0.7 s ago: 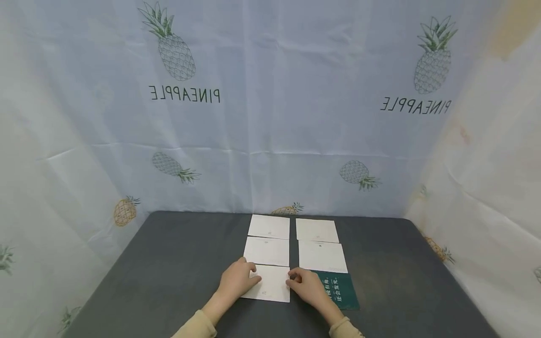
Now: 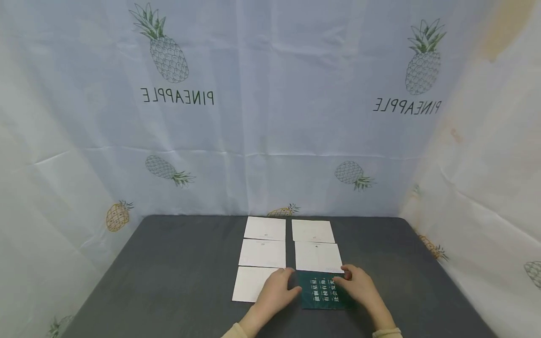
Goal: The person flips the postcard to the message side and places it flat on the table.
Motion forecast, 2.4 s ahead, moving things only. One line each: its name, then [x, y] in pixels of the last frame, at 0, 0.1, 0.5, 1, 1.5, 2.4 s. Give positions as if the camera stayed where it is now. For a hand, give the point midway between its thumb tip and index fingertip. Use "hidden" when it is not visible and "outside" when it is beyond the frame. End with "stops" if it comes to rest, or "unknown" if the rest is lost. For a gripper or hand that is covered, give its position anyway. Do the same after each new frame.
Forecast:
postcard with dark green front and white back: [324, 290] [324, 290] [324, 291] [326, 288] [327, 272] [326, 290]
left hand: [298, 284] [302, 288] [306, 292] [301, 287] [300, 276] [304, 296]
right hand: [339, 277] [343, 281] [349, 292] [351, 294] [355, 277] [349, 293]

